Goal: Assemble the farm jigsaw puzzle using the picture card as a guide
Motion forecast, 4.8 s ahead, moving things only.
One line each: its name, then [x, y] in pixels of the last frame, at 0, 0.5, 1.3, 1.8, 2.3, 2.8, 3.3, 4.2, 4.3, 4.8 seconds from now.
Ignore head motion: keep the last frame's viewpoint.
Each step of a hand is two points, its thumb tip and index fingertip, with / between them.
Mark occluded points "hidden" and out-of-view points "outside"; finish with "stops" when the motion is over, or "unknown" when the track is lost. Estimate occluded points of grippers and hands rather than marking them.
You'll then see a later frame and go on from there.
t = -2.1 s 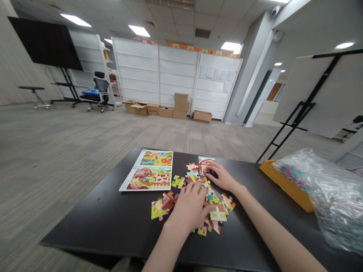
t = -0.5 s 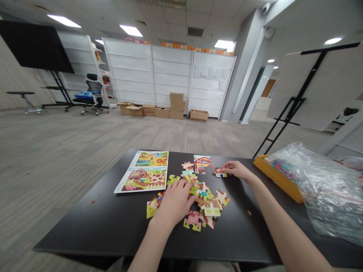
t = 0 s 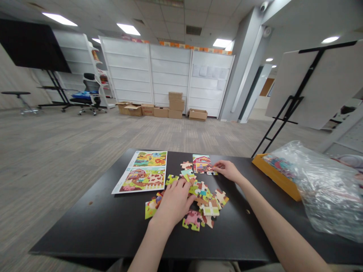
red and white farmer-face puzzle piece: [211, 172] [208, 170] [212, 168] [212, 170] [212, 170] [213, 172] [233, 178] stops
left hand: [194, 195]/[192, 187] [194, 195]/[193, 187] [194, 195]/[193, 187] [194, 195]/[193, 188] [193, 195]/[193, 188] [193, 195]/[193, 187] [193, 196]/[192, 188] [195, 195]/[195, 182] [194, 196]/[195, 183] [192, 202]/[196, 188]
right hand: [212, 169]/[214, 168] [210, 168]/[212, 168] [212, 174]/[211, 167] [212, 174]/[211, 169] [212, 174]/[210, 169] [215, 177]/[216, 172] [241, 185]/[237, 178] [206, 189]/[208, 188] [205, 188]/[208, 188] [203, 205]/[207, 193]

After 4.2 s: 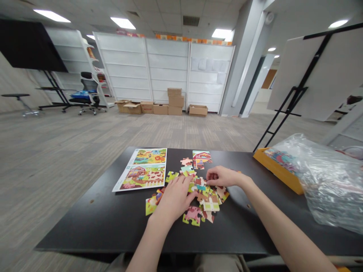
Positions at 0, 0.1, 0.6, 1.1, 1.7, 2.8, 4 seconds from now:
teal and brown puzzle piece: [201, 189] [201, 189] [198, 190] [212, 178] [241, 185] [234, 181] [232, 180]
left hand: [195, 191]/[195, 178] [194, 192]/[195, 179] [192, 198]/[196, 184] [196, 190]/[200, 175] [199, 189]/[202, 174] [199, 189]/[203, 177] [194, 186]/[198, 176]
right hand: [206, 185]/[208, 184] [205, 184]/[208, 184] [203, 201]/[207, 188] [214, 175]/[219, 173] [237, 181]/[245, 180] [235, 189]/[229, 175] [230, 186]/[230, 178]

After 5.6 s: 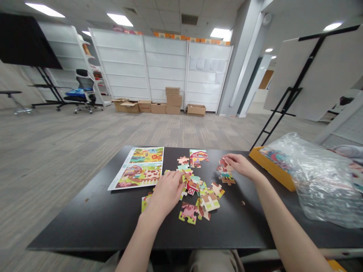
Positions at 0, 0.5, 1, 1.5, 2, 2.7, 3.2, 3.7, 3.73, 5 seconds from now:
brown and cream cow puzzle piece: [226, 164] [246, 180] stops
red barn window and greenery puzzle piece: [192, 189] [194, 189] [198, 186] [203, 182] [198, 174] [208, 163] stops
left hand: [182, 184]/[186, 177] [193, 195]/[192, 193] [192, 183]/[195, 185] [196, 183]/[198, 183] [188, 178]/[190, 177] [185, 182]/[188, 178] [187, 183]/[190, 178] stops
right hand: [225, 158]/[222, 161] [241, 174]/[244, 176] [229, 161]/[230, 163] [205, 177]/[203, 175] [204, 174]/[203, 169] [212, 161]/[216, 162] [210, 161]/[212, 163] [211, 162]/[212, 164] [211, 162]/[212, 164] [206, 169]/[206, 162]

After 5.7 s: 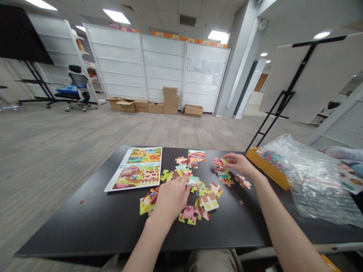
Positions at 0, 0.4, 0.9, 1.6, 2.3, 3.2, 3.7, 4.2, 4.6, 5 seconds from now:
left hand: [187, 185]/[188, 182] [187, 186]/[188, 183] [187, 187]/[187, 185] [188, 186]/[188, 187] [185, 186]/[186, 184] [185, 187]/[185, 187] [163, 179]/[165, 177] [176, 186]/[177, 185] [178, 195]/[177, 190] [177, 194]/[177, 189]
right hand: [222, 165]/[221, 159] [221, 165]/[221, 161] [223, 165]/[220, 164] [217, 173]/[214, 171] [220, 172]/[218, 171] [195, 167]/[193, 160] [197, 169]/[196, 166] [195, 184]/[196, 177] [195, 189]/[198, 182] [198, 186]/[203, 183]

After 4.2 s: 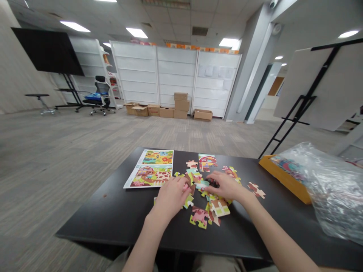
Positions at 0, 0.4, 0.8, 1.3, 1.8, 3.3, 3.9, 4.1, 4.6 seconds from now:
light blue sky puzzle piece: [202, 185] [203, 187] [206, 189] [242, 160] [240, 162] [241, 163] stops
brown and green puzzle piece: [188, 179] [188, 179] [188, 179] [188, 179] [189, 179] [158, 175] stops
left hand: [188, 188]/[188, 187] [190, 197]/[189, 192] [189, 197]/[189, 191] [178, 184]/[180, 182] [189, 183]/[189, 180] [161, 178]/[156, 176] [167, 195]/[163, 189] [168, 202]/[164, 192] [168, 201]/[164, 191]
right hand: [206, 188]/[208, 182] [206, 193]/[209, 187] [210, 190]/[214, 187] [246, 157]/[244, 156] [242, 161]/[242, 162] [241, 159]/[240, 160] [217, 164]/[215, 166] [218, 165]/[216, 166] [221, 165]/[220, 168]

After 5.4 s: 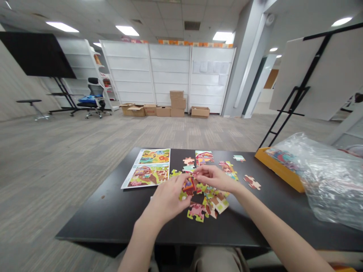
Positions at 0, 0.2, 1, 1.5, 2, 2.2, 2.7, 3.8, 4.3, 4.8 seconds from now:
red barn door puzzle piece: [189, 185] [198, 176] [206, 163] stops
left hand: [185, 195]/[190, 178] [191, 187]/[195, 169] [189, 184]/[193, 172] [186, 185]/[191, 176] [186, 182]/[191, 176] [185, 182]/[189, 176] [168, 177]/[172, 174] [179, 180]/[180, 177] stops
right hand: [197, 178]/[194, 177] [201, 173]/[200, 169] [212, 161]/[211, 161] [211, 165]/[209, 164] [212, 167]/[208, 165] [215, 164]/[211, 162] [219, 165]/[212, 166] [226, 178]/[226, 170] [226, 178]/[225, 171] [225, 175]/[226, 169]

